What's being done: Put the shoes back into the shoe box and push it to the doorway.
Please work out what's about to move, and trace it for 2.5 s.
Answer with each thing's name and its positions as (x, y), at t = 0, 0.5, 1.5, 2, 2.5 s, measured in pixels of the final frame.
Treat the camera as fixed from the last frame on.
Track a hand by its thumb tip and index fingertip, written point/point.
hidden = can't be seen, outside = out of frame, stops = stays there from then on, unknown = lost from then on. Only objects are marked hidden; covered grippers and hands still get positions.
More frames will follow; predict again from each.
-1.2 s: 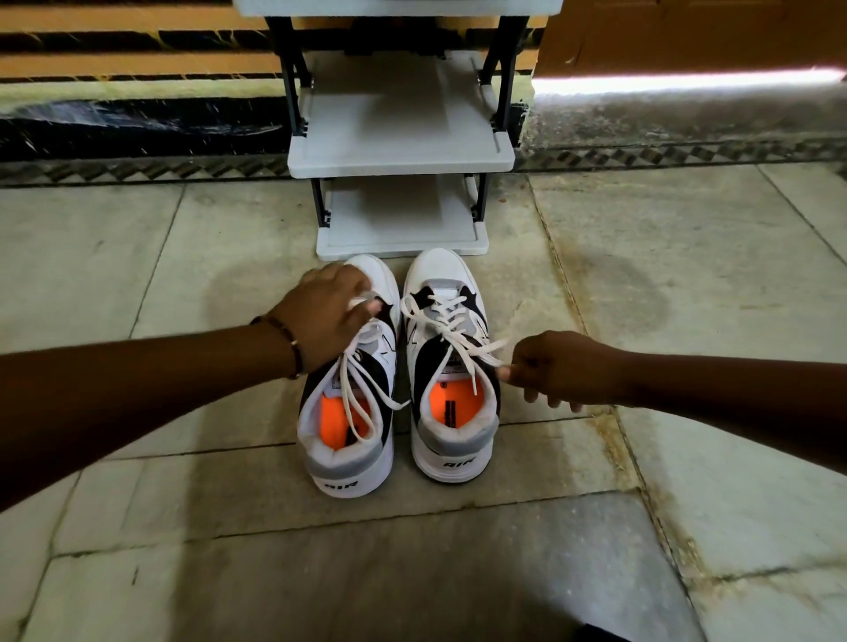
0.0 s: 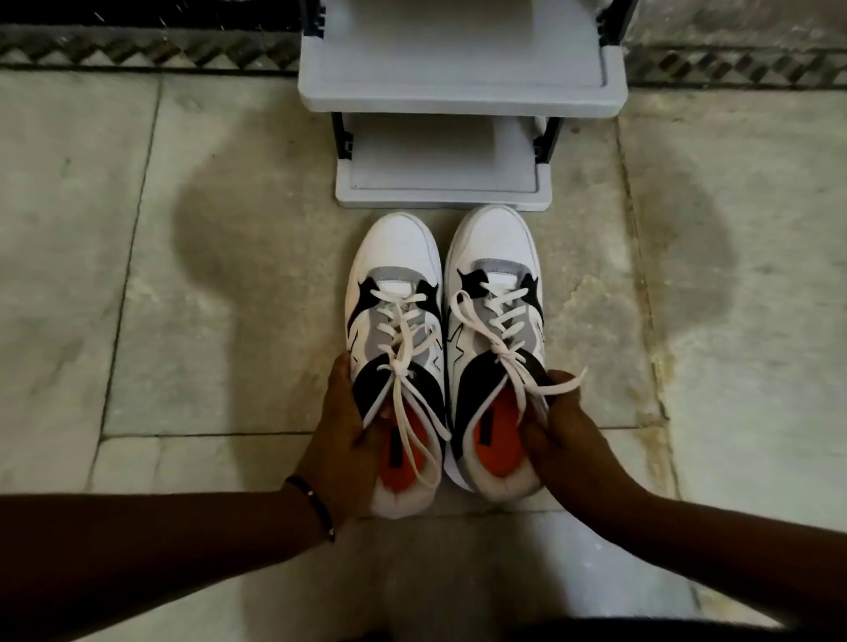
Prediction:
white and black sneaker: (397, 357) (380, 384) hidden hidden outside
white and black sneaker: (496, 347) (509, 346) hidden outside outside
left hand: (397, 397)/(369, 334) (357, 465)/(344, 402) unknown
right hand: (520, 414)/(521, 371) (553, 412)/(539, 361) unknown

